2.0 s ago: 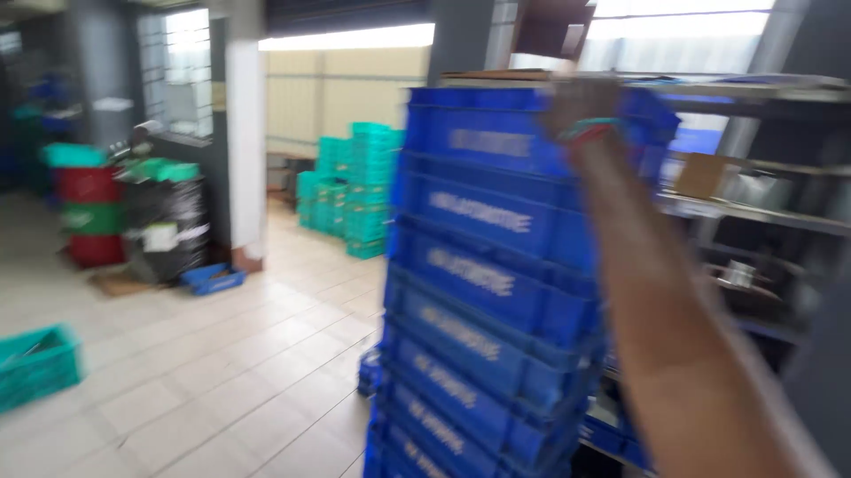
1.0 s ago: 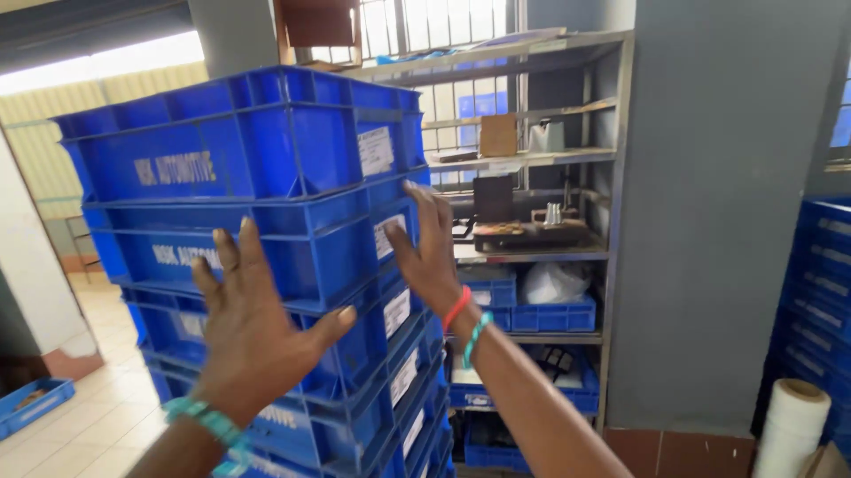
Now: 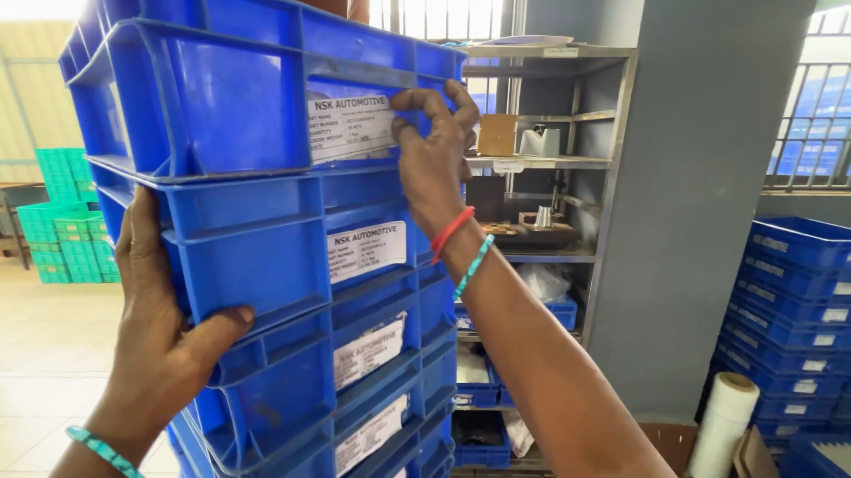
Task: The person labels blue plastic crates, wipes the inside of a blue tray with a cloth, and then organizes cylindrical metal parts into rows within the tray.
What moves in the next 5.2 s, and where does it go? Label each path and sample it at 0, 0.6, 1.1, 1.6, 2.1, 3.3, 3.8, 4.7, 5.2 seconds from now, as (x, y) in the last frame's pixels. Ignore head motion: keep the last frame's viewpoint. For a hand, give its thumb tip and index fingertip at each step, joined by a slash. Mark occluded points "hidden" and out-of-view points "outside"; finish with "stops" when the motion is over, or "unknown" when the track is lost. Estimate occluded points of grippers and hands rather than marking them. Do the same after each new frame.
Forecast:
white paper label (crumpled into a wad with others): (352, 126) (380, 123) (390, 127) (508, 268) (355, 410) (313, 447) outside outside outside
left hand: (242, 320)/(135, 185) (226, 322)/(118, 211) (190, 333)/(73, 209) (196, 346)/(80, 230) (323, 473)/(313, 391) outside/(293, 449) outside outside outside
right hand: (393, 127)/(393, 111) (390, 125)/(390, 122) (370, 113)/(372, 113) (430, 289)/(420, 288) (378, 366)/(381, 335) (421, 325)/(428, 330) outside (399, 348)/(401, 330) (393, 345)/(400, 338)

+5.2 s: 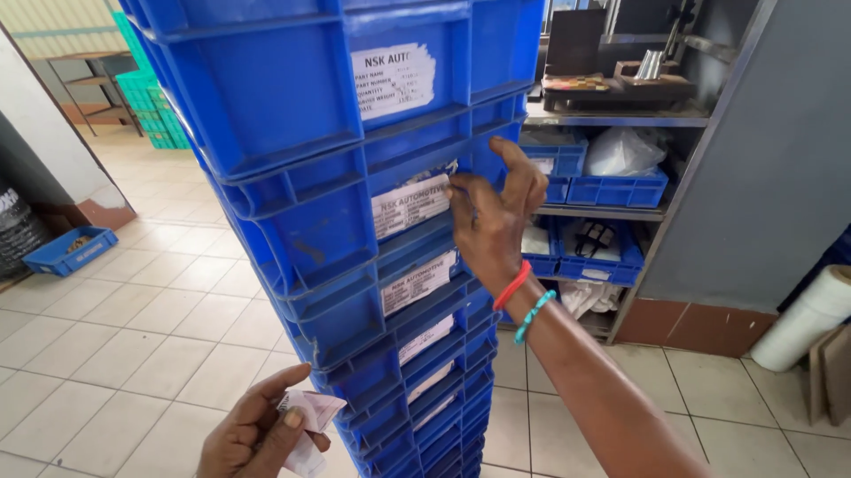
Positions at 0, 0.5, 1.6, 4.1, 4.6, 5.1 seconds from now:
white paper label (crumpled into a wad with others): (308, 425) (328, 433) (364, 430) hidden hidden hidden
left hand: (297, 408)/(301, 369) (319, 422)/(321, 384) (375, 436)/(387, 409) unknown
right hand: (446, 196)/(453, 190) (448, 233)/(447, 228) outside/(375, 465) unknown

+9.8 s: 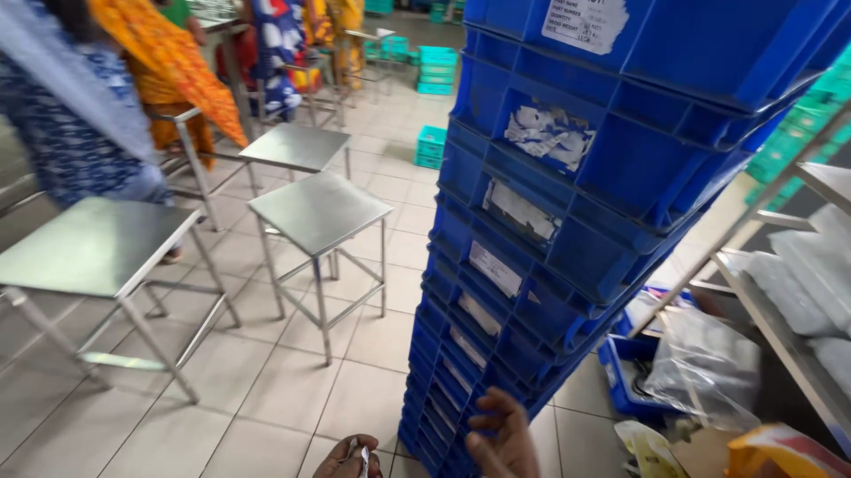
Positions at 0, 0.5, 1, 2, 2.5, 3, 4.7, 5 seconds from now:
white paper label (crumpled into a wad with others): (362, 461) (337, 359) (311, 341) hidden hidden (348, 364) hidden (340, 328)
white printed paper label: (495, 268) (495, 268) (495, 268) (495, 268) (490, 267) (403, 334) hidden hidden
left hand: (363, 449)/(375, 442) (341, 351)/(352, 354) (319, 333)/(329, 338) unknown
right hand: (466, 437)/(488, 394) (472, 300)/(505, 271) (487, 289)/(497, 270) (493, 273)/(499, 264) (508, 275)/(496, 268) (409, 313)/(409, 313) (459, 252)/(461, 247) (456, 285)/(457, 283)

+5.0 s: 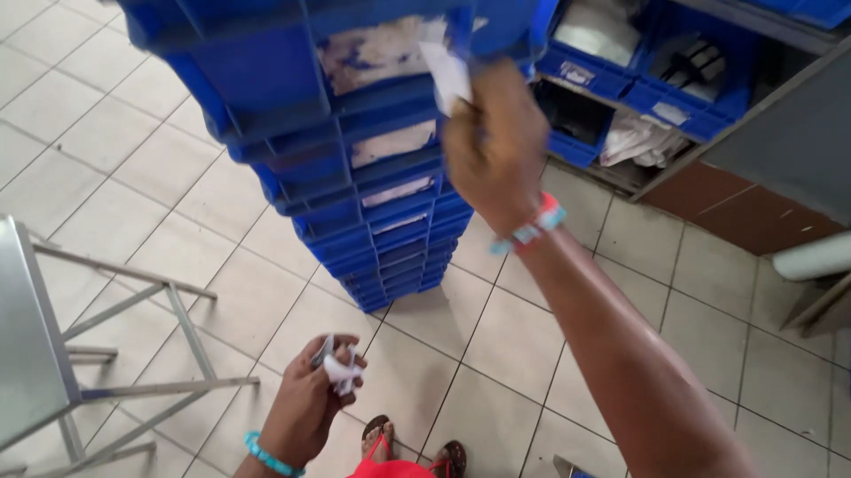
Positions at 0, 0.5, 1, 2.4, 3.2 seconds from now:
white paper label (crumpled into a wad with others): (339, 368) (376, 325) (345, 342) (347, 358) (350, 353)
left hand: (347, 350)/(355, 346) (366, 324)/(371, 320) (346, 319)/(351, 321) (351, 336)/(356, 335) (355, 331)/(360, 331)
right hand: (436, 132)/(442, 124) (408, 310)/(409, 297) (422, 194)/(432, 190) (428, 181)/(427, 179) (424, 187)/(429, 200)

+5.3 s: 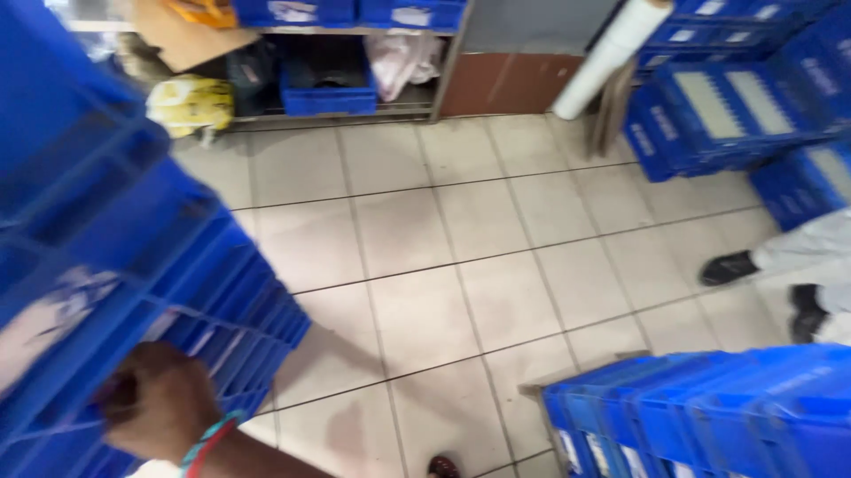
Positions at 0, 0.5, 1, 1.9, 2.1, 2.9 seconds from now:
right hand: (124, 389)/(126, 388) (108, 400)/(106, 392) (98, 382)/(83, 376) (228, 386)/(220, 351) (157, 374)/(186, 300) (172, 353)/(180, 310)

